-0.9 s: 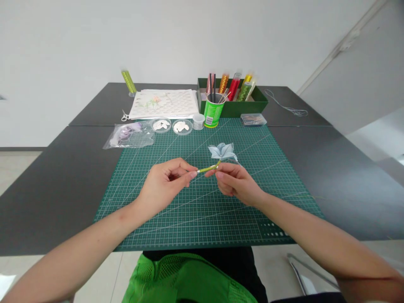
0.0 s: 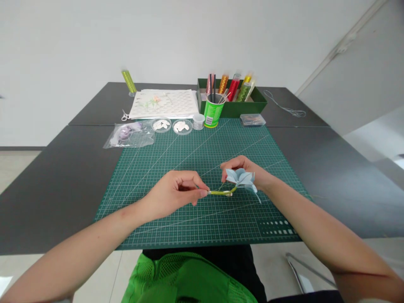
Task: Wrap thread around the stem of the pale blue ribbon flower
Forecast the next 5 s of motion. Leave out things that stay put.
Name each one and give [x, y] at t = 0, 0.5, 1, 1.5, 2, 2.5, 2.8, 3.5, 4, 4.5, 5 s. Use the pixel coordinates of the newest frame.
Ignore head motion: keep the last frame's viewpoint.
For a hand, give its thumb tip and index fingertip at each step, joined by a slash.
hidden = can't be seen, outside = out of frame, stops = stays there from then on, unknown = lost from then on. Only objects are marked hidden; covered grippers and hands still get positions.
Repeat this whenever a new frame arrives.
pale blue ribbon flower with stem: [237, 183] [227, 192] [216, 152] [246, 204] [242, 192] [219, 154] [218, 161] [242, 210] [242, 195] [223, 161] [225, 176]
thin green thread: [218, 187] [217, 187] [215, 187] [214, 187] [217, 178] [217, 181] [217, 183] [218, 188] hidden hidden hidden
left hand: [208, 193]/[205, 197] [198, 187]/[199, 192] [193, 168]/[193, 170] [212, 202]/[213, 207] [206, 194]/[208, 199] [192, 169]/[192, 170] [193, 173]/[193, 174] [210, 203]/[208, 204] [205, 192]/[206, 192] [193, 172]/[195, 172] [199, 181]/[198, 183]
right hand: [224, 181]/[224, 182] [221, 182]/[219, 184] [211, 186]/[208, 189] [213, 170]/[212, 174] [221, 162]/[220, 166] [207, 191]/[205, 192] [217, 198]/[212, 197] [223, 176]/[222, 175] [217, 172]/[216, 175] [210, 189]/[207, 190] [220, 198]/[215, 197]

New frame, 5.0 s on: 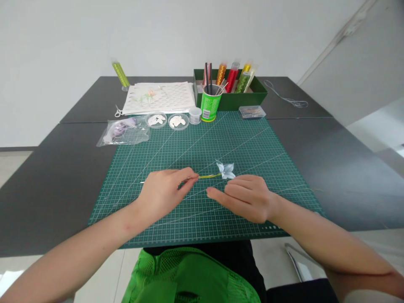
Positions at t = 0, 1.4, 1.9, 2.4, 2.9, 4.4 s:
pale blue ribbon flower with stem: [222, 173] [220, 157] [215, 156] [234, 193] [244, 200] [237, 202]
left hand: [195, 178]/[194, 180] [190, 169]/[194, 158] [189, 168]/[190, 167] [203, 193]/[204, 191] [206, 198]/[208, 194] [198, 193]/[206, 191]
right hand: [217, 196]/[211, 195] [208, 186]/[201, 186] [212, 202]/[205, 199] [227, 177]/[215, 172] [216, 166]/[207, 163] [221, 168]/[210, 163]

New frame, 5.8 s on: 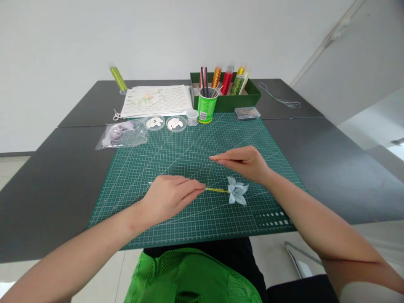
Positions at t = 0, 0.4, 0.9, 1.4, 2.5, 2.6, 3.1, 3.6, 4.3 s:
pale blue ribbon flower with stem: [232, 191] [234, 192] [236, 193] [219, 163] [213, 127] [212, 126] [205, 136] [226, 168] [240, 186]
thin green thread: [208, 173] [209, 175] hidden hidden hidden hidden hidden hidden [213, 163]
left hand: [202, 191]/[203, 188] [203, 192]/[205, 190] [200, 188]/[203, 184] [191, 172]/[197, 166] [195, 147]/[198, 142] [196, 147]/[198, 142] [191, 154]/[193, 151] [202, 173]/[199, 179] [208, 183]/[209, 186]
right hand: [218, 163]/[209, 159] [218, 164]/[209, 161] [211, 172]/[203, 169] [206, 186]/[199, 185] [201, 155]/[192, 148] [203, 155]/[197, 151] [210, 175]/[201, 176] [224, 164]/[214, 159] [218, 147]/[210, 144]

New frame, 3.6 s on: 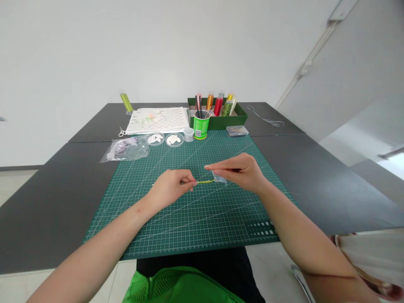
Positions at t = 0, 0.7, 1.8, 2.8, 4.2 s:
pale blue ribbon flower with stem: [217, 178] [229, 194] [194, 144] [219, 183] [208, 154]
thin green thread: hidden [206, 174] [189, 173] [205, 169] hidden
left hand: [196, 183]/[193, 188] [201, 192]/[202, 194] [174, 157]/[175, 159] [197, 182]/[195, 183] [186, 166]/[190, 161]
right hand: [212, 172]/[204, 168] [209, 159]/[203, 157] [202, 194]/[196, 195] [214, 162]/[208, 159] [210, 161]/[207, 168]

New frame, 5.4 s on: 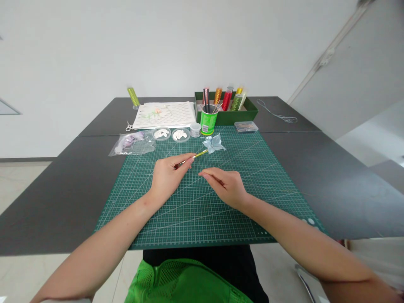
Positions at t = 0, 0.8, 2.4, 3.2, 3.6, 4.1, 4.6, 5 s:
pale blue ribbon flower with stem: [210, 146] [227, 183] [211, 144] [209, 152] [227, 182] [237, 193] [233, 171] [229, 166]
thin green thread: hidden hidden hidden [198, 171] [206, 170] [213, 170] hidden hidden
left hand: [192, 159]/[195, 156] [203, 182]/[202, 186] [188, 156]/[191, 152] [189, 160]/[192, 158] [204, 180]/[205, 179] [210, 189]/[212, 187] [202, 175]/[207, 164] [201, 173]/[208, 167]
right hand: [204, 175]/[197, 178] [221, 165]/[211, 163] unknown

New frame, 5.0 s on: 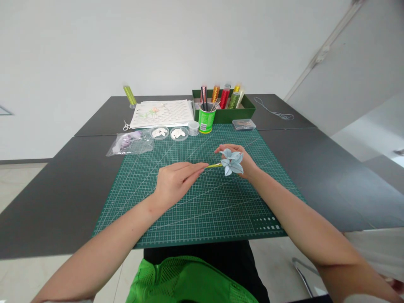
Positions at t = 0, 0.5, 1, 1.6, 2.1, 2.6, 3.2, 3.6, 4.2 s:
pale blue ribbon flower with stem: [228, 164] [221, 155] [212, 146] [213, 150] [226, 177] [237, 188] [236, 181] [224, 157] [209, 143]
thin green thread: hidden hidden hidden hidden [211, 165] [213, 165] [213, 164] [207, 166] [198, 169]
left hand: [201, 171]/[207, 165] [199, 165]/[204, 161] [194, 160]/[197, 154] [192, 162]/[194, 157] [204, 178]/[203, 177] [210, 186]/[211, 182] [209, 183]/[210, 180] [200, 168]/[202, 165] [188, 157]/[191, 154]
right hand: [218, 147]/[218, 157] [218, 150]/[212, 143] [204, 168]/[196, 163] [211, 173]/[202, 172] [220, 158]/[213, 155] [218, 150]/[212, 149] [218, 150]/[212, 148] unknown

